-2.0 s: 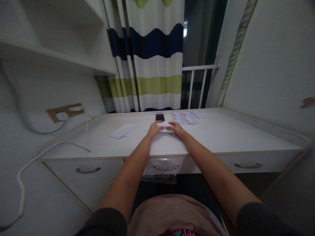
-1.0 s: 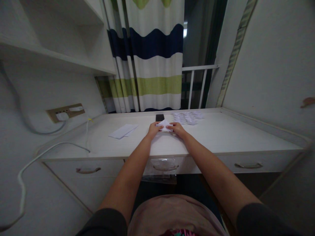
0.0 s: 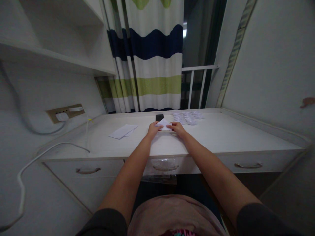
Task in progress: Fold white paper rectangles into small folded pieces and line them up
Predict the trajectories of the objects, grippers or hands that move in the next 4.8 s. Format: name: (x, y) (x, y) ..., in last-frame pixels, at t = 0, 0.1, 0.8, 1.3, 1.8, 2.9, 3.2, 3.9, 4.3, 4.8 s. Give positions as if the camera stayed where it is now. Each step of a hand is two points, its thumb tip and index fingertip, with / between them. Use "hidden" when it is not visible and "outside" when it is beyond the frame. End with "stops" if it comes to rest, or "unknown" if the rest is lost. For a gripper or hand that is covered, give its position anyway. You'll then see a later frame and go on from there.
right hand: (166, 126)/(167, 127) (166, 126)/(168, 127) (166, 126)/(168, 125) (166, 126)/(166, 125) (167, 126)/(167, 125) (168, 125)/(169, 122) (168, 124)/(169, 120) (168, 126)/(167, 124) stops

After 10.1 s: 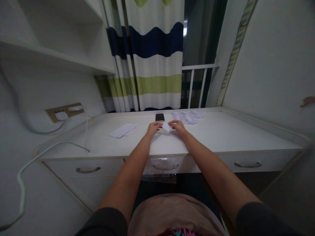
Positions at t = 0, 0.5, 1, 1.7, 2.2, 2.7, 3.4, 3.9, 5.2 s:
right hand: (168, 123)/(168, 124) (168, 122)/(169, 123) (170, 118)/(171, 123) (173, 117)/(172, 122) (169, 119)/(171, 125) (166, 122)/(170, 123) (164, 124)/(166, 123) (164, 125)/(164, 120) (166, 126)/(165, 122)

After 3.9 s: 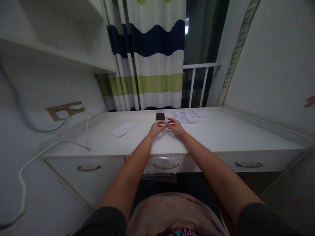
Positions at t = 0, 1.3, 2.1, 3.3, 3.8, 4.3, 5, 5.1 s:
left hand: (168, 127)/(166, 124) (168, 128)/(166, 120) (165, 127)/(166, 121) (163, 126)/(165, 121) (161, 123)/(164, 121) (167, 126)/(163, 124) stops

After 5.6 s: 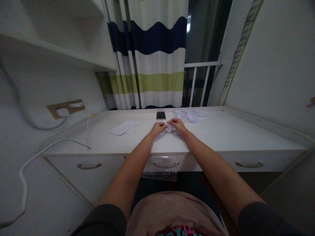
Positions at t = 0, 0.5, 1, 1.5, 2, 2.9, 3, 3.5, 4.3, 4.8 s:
folded white paper: (168, 127) (169, 125) (167, 124) stops
left hand: (169, 126)/(167, 129) (170, 124)/(167, 128) (167, 122)/(167, 124) stops

